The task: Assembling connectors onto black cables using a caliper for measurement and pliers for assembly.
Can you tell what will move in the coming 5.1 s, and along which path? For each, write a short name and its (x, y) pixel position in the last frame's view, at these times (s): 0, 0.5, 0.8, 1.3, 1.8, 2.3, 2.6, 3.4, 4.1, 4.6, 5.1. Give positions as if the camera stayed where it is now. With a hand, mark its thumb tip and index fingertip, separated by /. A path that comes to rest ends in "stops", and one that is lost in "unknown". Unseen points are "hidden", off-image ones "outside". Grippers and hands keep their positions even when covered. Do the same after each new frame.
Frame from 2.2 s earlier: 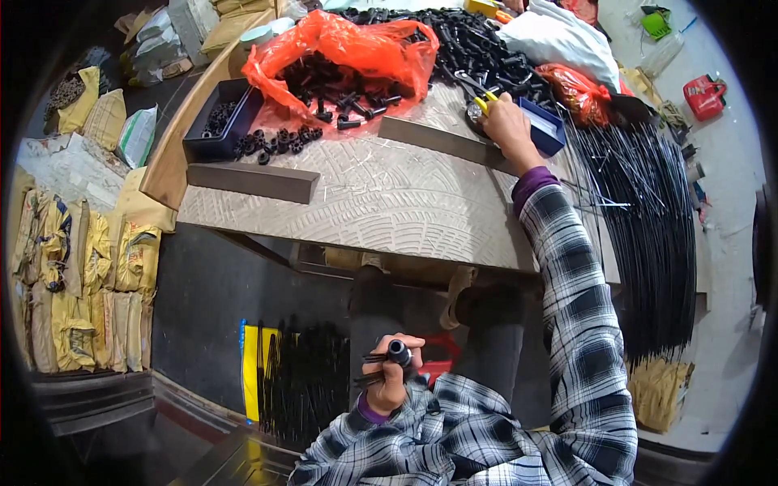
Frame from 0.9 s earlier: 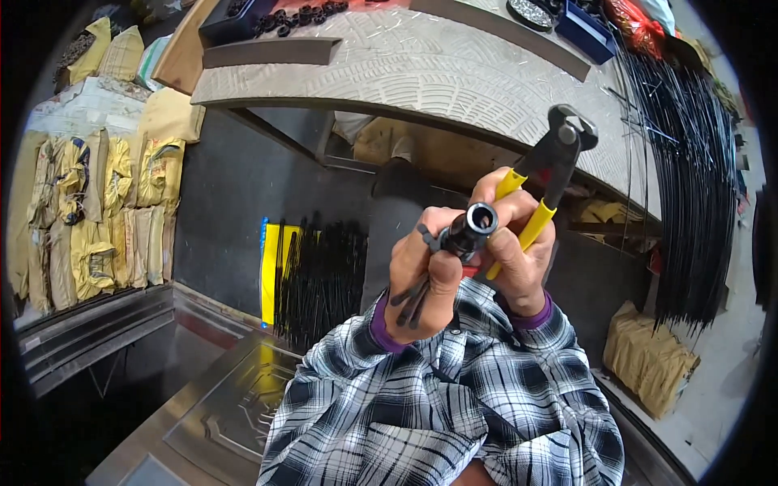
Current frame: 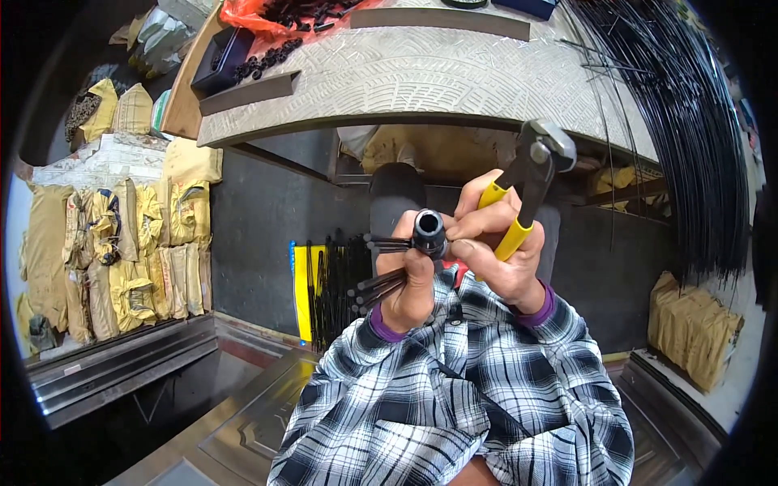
yellow-handled end-cutting pliers: (523, 198) (508, 207) (435, 214) (450, 222) (445, 214) (430, 223) (433, 226) (468, 251) (474, 244) (455, 246) (389, 247)
wired bundle of thin black rods with connector: (408, 255) (388, 262) (346, 244) (349, 241) (353, 245) (343, 252) (344, 254) (352, 262) (358, 256) (349, 260) (262, 273)
left hand: (413, 258)/(448, 221) (393, 265)/(427, 223) (339, 237)/(392, 213) (340, 245)/(394, 215) (345, 251)/(390, 210) (340, 253)/(384, 208) (341, 256)/(379, 210) (347, 263)/(405, 225) (355, 263)/(408, 228) (352, 259)/(397, 227) (261, 324)/(296, 250)
right hand: (450, 244)/(456, 232) (420, 249)/(428, 240) (431, 233)/(422, 209) (472, 226)/(444, 206) (480, 214)/(444, 188) (459, 225)/(425, 197) (464, 228)/(435, 199) (492, 280)/(472, 262) (512, 267)/(476, 250) (497, 258)/(462, 241) (411, 246)/(382, 225)

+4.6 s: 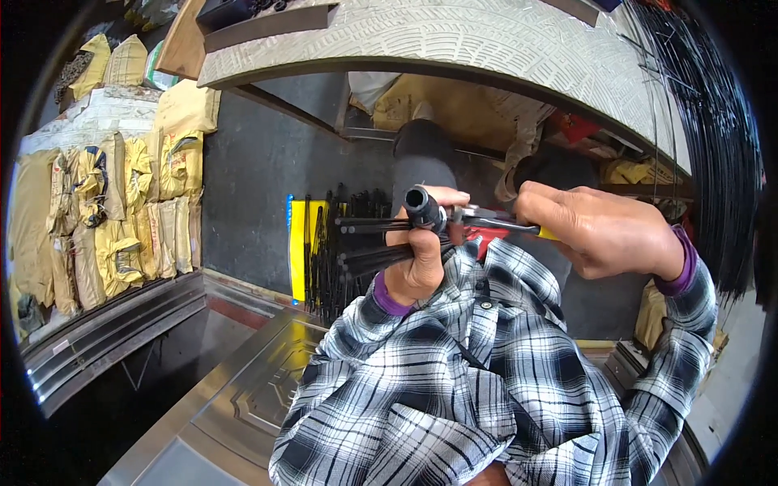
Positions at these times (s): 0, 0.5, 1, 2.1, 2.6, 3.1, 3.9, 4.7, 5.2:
yellow-handled end-cutting pliers: (523, 226) (449, 218) (412, 218) (475, 210) (486, 204) (540, 223) (544, 39) stops
wired bundle of thin black rods with connector: (404, 231) (285, 242) (302, 245) (363, 252) (365, 240) (409, 223) (388, 216) (521, 189) (506, 207)
left hand: (418, 233)/(457, 196) (282, 309)/(332, 214) (362, 310)/(351, 212) (421, 284)/(396, 229) (366, 283)/(406, 196) (405, 262)/(460, 201) (423, 181)/(413, 179) (549, 215)/(550, 162) (524, 195)/(530, 186)
right hand: (563, 245)/(533, 223) (473, 219)/(445, 192) (442, 220)/(406, 188) (490, 218)/(445, 187) (515, 226)/(477, 202) (553, 259)/(538, 229) (517, 82)/(521, 58) (487, 210)/(484, 186) (508, 223)/(527, 204)

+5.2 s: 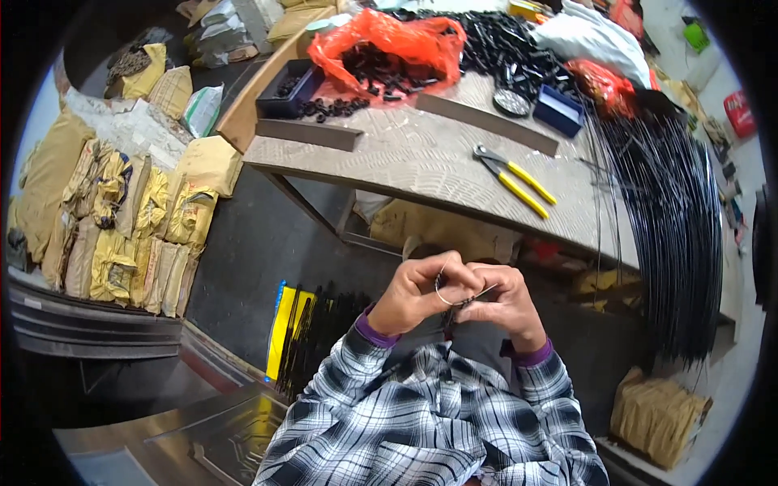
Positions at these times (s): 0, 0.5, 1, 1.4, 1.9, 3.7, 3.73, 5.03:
wired bundle of thin black rods with connector: (452, 301) (396, 247) (412, 260) (461, 212) (544, 242) (550, 258) (549, 258) (527, 271)
short round black plastic connector: hidden hidden (373, 101) (469, 174) (556, 224) (575, 247) (574, 247) (544, 270)
left hand: (463, 292)/(467, 286) (412, 255)/(416, 245) (424, 267)/(430, 257) (478, 226)/(478, 203) (558, 254)/(556, 237) (567, 266)/(568, 252) (564, 268)/(567, 253) (539, 275)/(537, 258)
right hand: (454, 313)/(470, 301) (423, 186)/(416, 185) (374, 107)/(376, 100) (474, 176)/(472, 170) (572, 223)/(557, 221) (565, 269)/(584, 241) (563, 266)/(583, 242) (536, 281)/(559, 258)

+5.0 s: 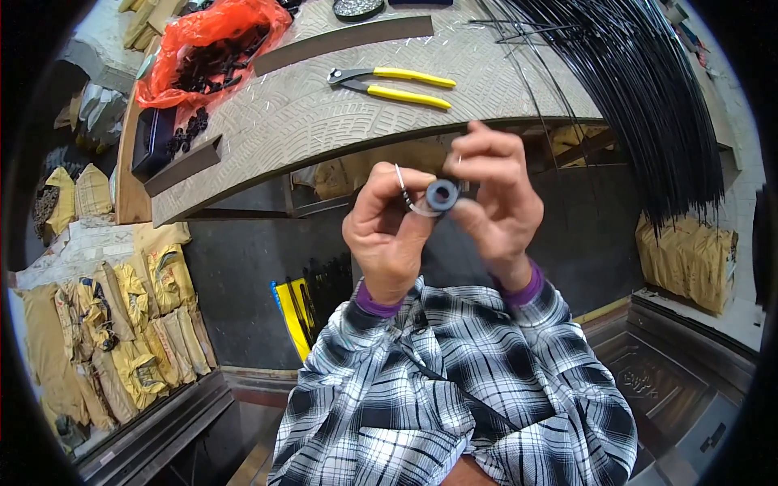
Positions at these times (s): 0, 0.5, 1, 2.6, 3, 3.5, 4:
wired bundle of thin black rods with connector: (419, 207) (399, 215) (397, 179) (365, 237) (355, 256) (343, 268) (372, 253)
short round black plastic connector: (441, 194) (415, 204) (409, 161) (360, 219) (352, 246) (344, 261) (356, 247)
left hand: (440, 203)/(426, 182) (414, 207)/(405, 194) (426, 194)/(398, 152) (359, 235)/(350, 209) (343, 267)/(357, 240) (336, 277)/(341, 255) (340, 254)/(337, 225)
right hand: (437, 214)/(453, 172) (419, 210)/(424, 192) (422, 166)/(421, 149) (379, 242)/(383, 228) (369, 280)/(378, 250) (363, 269)/(361, 238) (370, 255)/(365, 229)

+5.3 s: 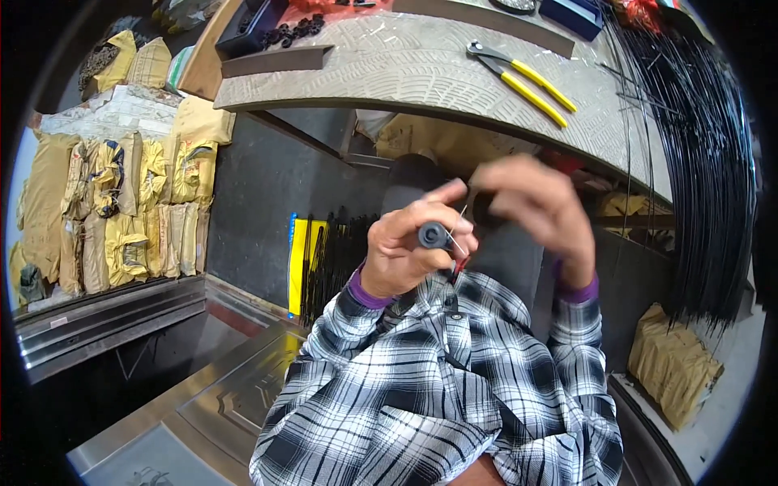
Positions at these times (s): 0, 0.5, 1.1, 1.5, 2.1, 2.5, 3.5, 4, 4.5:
yellow-handled end-cutting pliers: (514, 75) (552, 76) (517, 220) (514, 239) (527, 306) (528, 282) (519, 242) (502, 240) outside
wired bundle of thin black rods with connector: (430, 245) (412, 223) (423, 234) (441, 240) (456, 294) (457, 269) (449, 243) (446, 234) (438, 223)
short round black plastic connector: (432, 234) (415, 212) (424, 223) (442, 231) (458, 292) (460, 263) (450, 235) (448, 225) (440, 213)
left hand: (462, 286)/(471, 237) (398, 233)/(437, 226) (421, 240)/(449, 216) (454, 250)/(467, 198) (463, 343)/(501, 273) (476, 320)/(502, 250) (471, 269)/(477, 207) (451, 237)/(479, 205) (438, 221)/(469, 199)
right hand: (502, 201)/(496, 184) (539, 95)/(547, 99) (538, 201)/(519, 172) (531, 236)/(524, 217) (552, 337)/(538, 307) (553, 316)/(552, 269) (555, 258)/(537, 228) (514, 255)/(512, 243) (524, 17)/(529, 19)

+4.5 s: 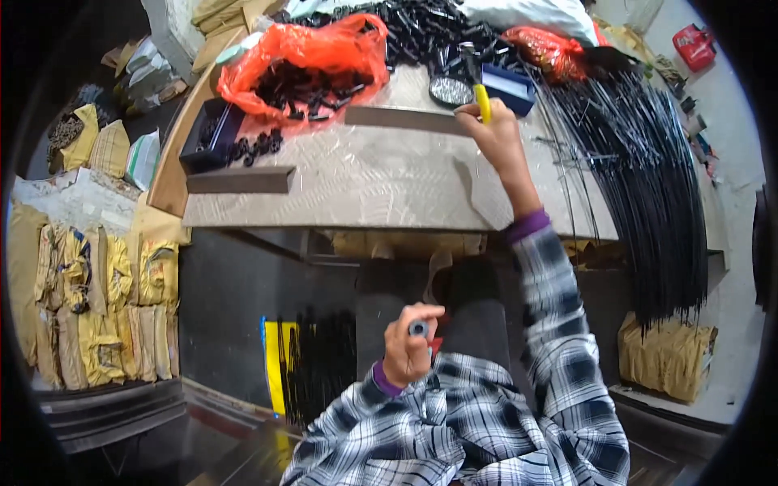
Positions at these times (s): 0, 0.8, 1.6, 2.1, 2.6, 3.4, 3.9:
yellow-handled end-cutting pliers: (480, 92) (446, 65) (503, 260) (553, 306) (535, 323) (522, 323) (455, 308)
wired bundle of thin black rods with connector: (417, 337) (382, 317) (422, 325) (466, 339) (449, 349) (434, 354) (394, 338)
short round black plastic connector: (417, 328) (382, 309) (421, 318) (467, 331) (450, 342) (435, 346) (391, 330)
left hand: (419, 339)/(438, 307) (379, 317)/(405, 296) (418, 328)/(438, 277) (470, 347)/(480, 316) (443, 364)/(461, 330) (423, 366)/(451, 333) (376, 347)/(415, 316)
right hand: (464, 115)/(468, 114) (455, 83)/(458, 79) (447, 287)/(453, 275) (488, 328)/(488, 320) (461, 345)/(468, 332) (450, 344)/(451, 337) (453, 322)/(449, 310)

